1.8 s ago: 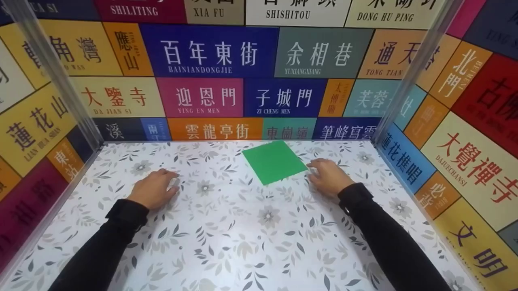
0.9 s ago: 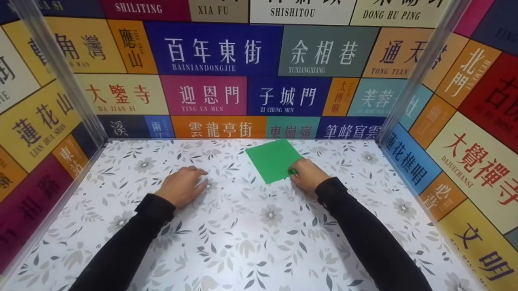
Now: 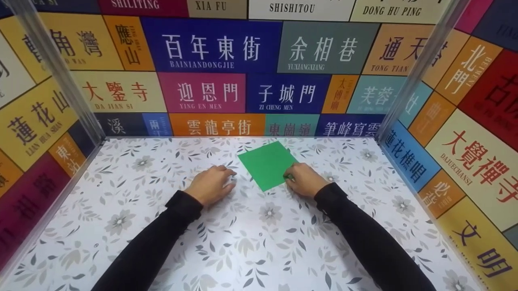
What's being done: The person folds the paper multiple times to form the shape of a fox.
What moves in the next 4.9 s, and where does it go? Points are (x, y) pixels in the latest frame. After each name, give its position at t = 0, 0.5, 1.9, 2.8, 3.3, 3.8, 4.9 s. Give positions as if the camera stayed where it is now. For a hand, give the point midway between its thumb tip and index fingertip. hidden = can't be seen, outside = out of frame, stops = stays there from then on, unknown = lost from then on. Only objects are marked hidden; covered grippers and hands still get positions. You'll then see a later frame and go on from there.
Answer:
green origami paper: (268, 165) (265, 172) (264, 190) (264, 193) (263, 196) (260, 199) (258, 204)
left hand: (240, 175) (248, 176) (256, 188) (254, 191) (252, 196) (249, 199) (248, 209)
right hand: (290, 175) (289, 180) (287, 196) (288, 197) (287, 201) (282, 202) (278, 204)

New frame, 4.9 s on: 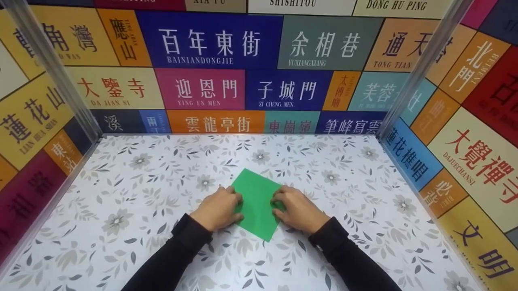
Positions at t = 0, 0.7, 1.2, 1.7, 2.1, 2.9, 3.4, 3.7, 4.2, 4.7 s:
left hand: (247, 208) (247, 209) (247, 208) (248, 203) (249, 190) (250, 180) (249, 181) (247, 179) stops

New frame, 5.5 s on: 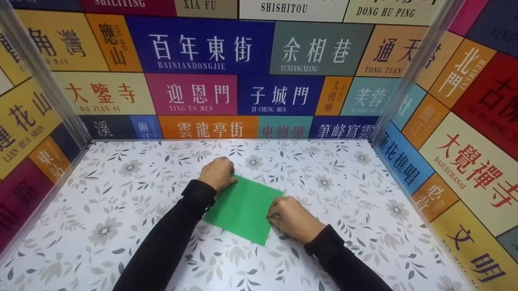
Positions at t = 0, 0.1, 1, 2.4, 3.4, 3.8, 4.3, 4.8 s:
green origami paper: (244, 209) (244, 209) (245, 209) (244, 209) (245, 208) (247, 211) (250, 213) (254, 212)
left hand: (239, 174) (239, 174) (239, 174) (240, 172) (240, 171) (243, 180) (250, 193) (254, 204)

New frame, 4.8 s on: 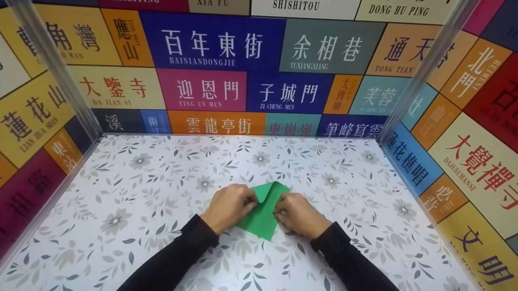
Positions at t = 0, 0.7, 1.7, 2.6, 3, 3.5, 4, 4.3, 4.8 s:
left hand: (261, 200) (266, 209) (270, 215) (267, 218) (267, 217) (268, 217) (272, 221) stops

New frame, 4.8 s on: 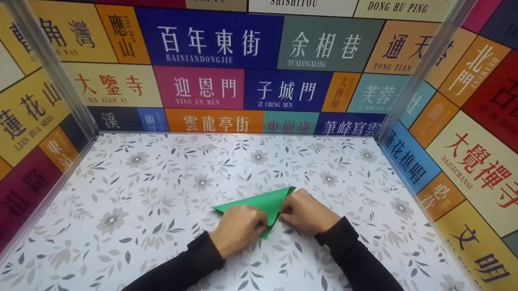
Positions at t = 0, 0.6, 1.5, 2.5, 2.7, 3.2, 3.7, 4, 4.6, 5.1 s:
right hand: (287, 214) (280, 198) (273, 214) (274, 218) stops

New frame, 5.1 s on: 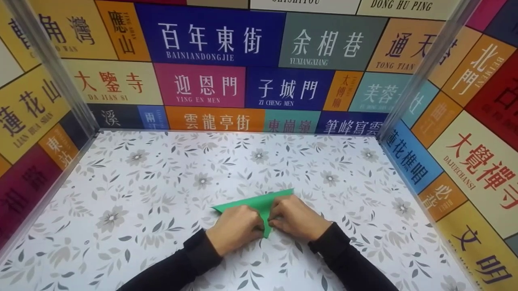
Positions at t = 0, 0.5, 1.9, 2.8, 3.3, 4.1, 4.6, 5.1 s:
left hand: (269, 228) (264, 216) (259, 201) (257, 208) (255, 197) (258, 192) (256, 191) (253, 191)

